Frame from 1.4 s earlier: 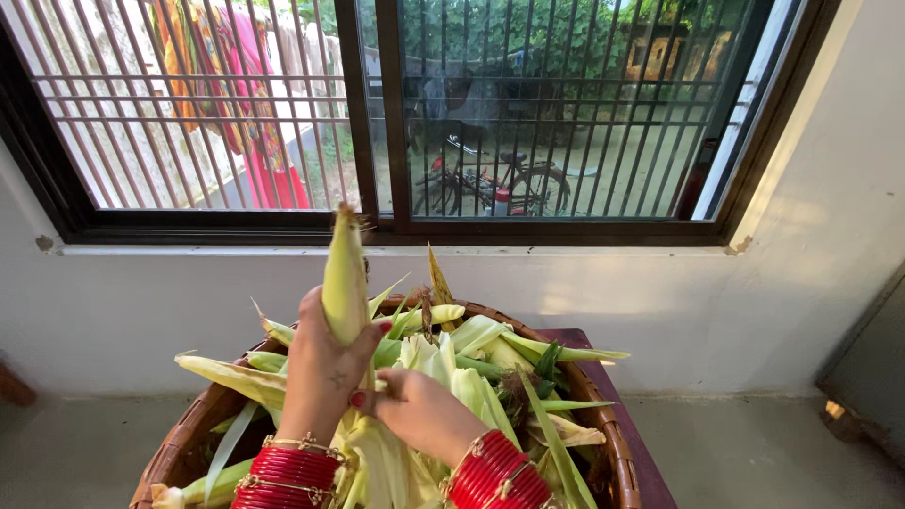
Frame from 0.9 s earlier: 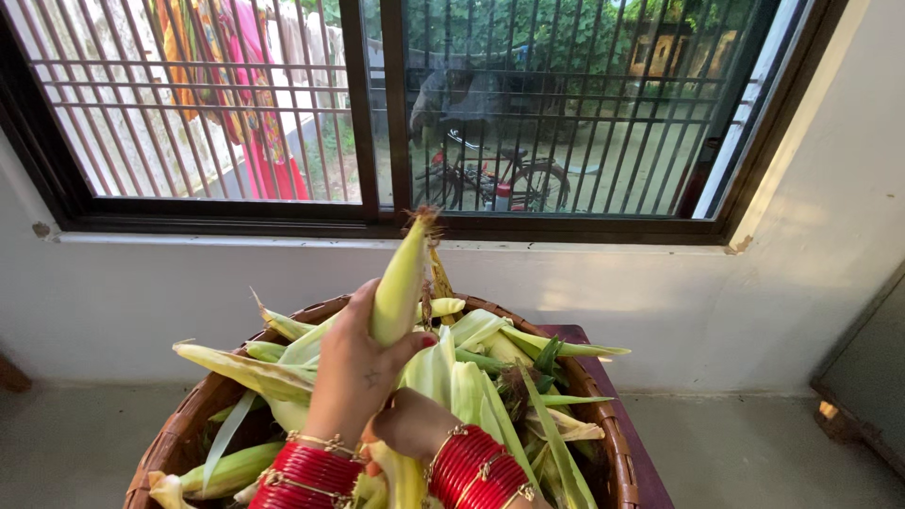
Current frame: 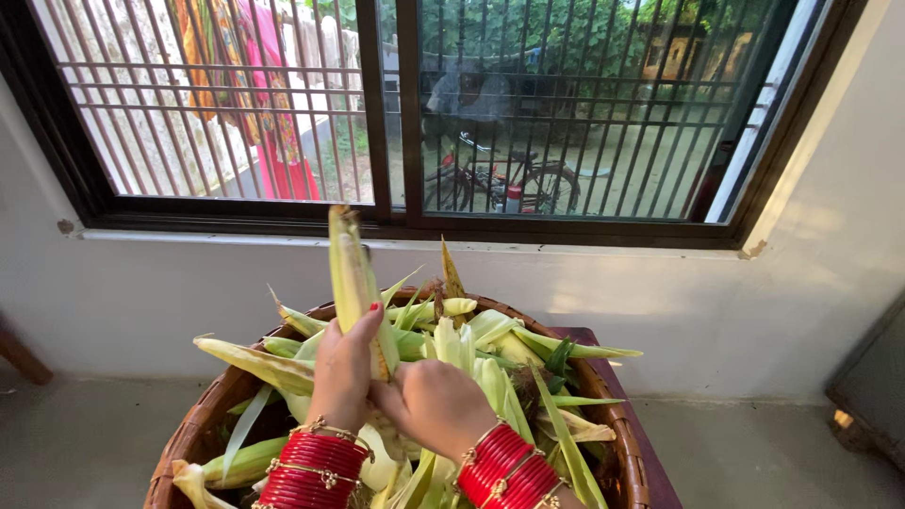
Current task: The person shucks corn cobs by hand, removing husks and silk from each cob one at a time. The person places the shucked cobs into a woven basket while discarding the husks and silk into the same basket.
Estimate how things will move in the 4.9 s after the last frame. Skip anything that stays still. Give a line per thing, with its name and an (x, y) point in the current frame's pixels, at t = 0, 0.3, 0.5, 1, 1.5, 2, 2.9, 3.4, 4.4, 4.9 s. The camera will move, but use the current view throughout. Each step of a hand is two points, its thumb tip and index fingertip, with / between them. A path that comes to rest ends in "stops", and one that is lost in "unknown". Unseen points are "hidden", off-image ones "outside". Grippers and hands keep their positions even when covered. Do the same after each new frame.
yellow corn cob: (358, 301) (373, 316) (315, 312) (437, 365) (453, 367) (442, 354) (348, 347) (328, 381) (310, 338) (318, 311)
narrow pale green husk strip: hidden (402, 373) (459, 353) hidden hidden hidden hidden hidden hidden hidden
bunch of green corn husks: hidden hidden hidden hidden hidden hidden (491, 365) (462, 396) hidden hidden
left hand: (370, 307)/(373, 314) (355, 299)/(393, 318) (301, 294)/(351, 315) (442, 392)/(430, 359) (445, 344)/(441, 369) (459, 338)/(463, 350) (299, 301)/(304, 318) (328, 310)/(324, 325) (316, 321)/(333, 324) (344, 323)/(342, 318)
right hand: (372, 386)/(409, 408) (396, 371)/(400, 414) (458, 333)/(440, 355) (479, 303)/(476, 307) (479, 314)/(478, 339) (488, 327)/(462, 338) (545, 322)/(524, 347) (330, 486)/(362, 410) (329, 429)/(381, 442) (385, 422)/(416, 364)

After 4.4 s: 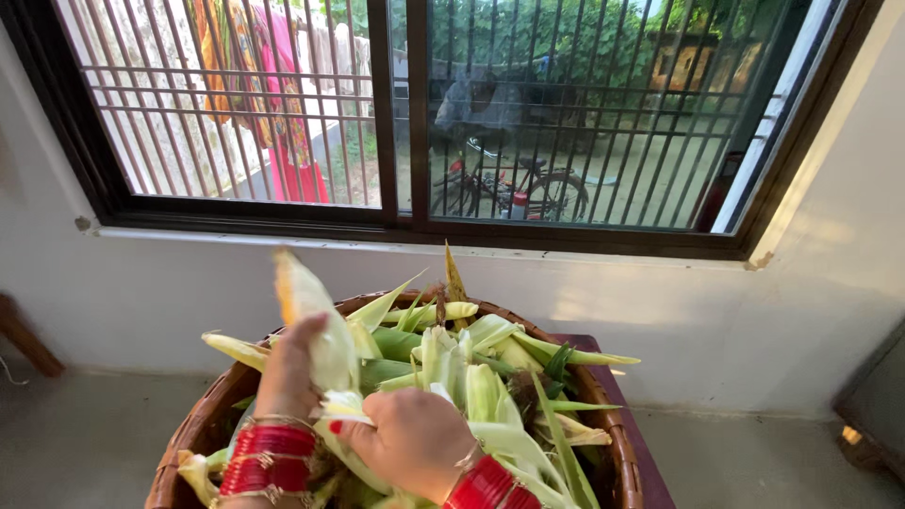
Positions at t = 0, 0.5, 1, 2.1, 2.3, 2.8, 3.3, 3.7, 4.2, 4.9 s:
yellow corn cob: (317, 332) (326, 307) (340, 311) (350, 342) (338, 345) (363, 349) (415, 365) (413, 371) (372, 363) (264, 353)
bunch of green corn husks: hidden hidden hidden (415, 343) (466, 317) (537, 425) (537, 425) (537, 425) hidden hidden
left hand: (324, 316)/(341, 319) (350, 319)/(349, 314) (357, 306)/(372, 310) (358, 325)/(377, 324) (358, 330)/(359, 327) (359, 311)/(374, 345) (419, 346)/(388, 377) (413, 346)/(421, 381) (361, 324)/(376, 335) (253, 324)/(270, 323)
right hand: (333, 421)/(383, 436) (388, 417)/(420, 361) (368, 412)/(370, 421) (438, 358)/(435, 373) (470, 356)/(463, 371) (403, 378)/(406, 399) (460, 297)/(460, 344) (470, 296)/(451, 336) (457, 319)/(465, 364) (506, 329)/(505, 362)

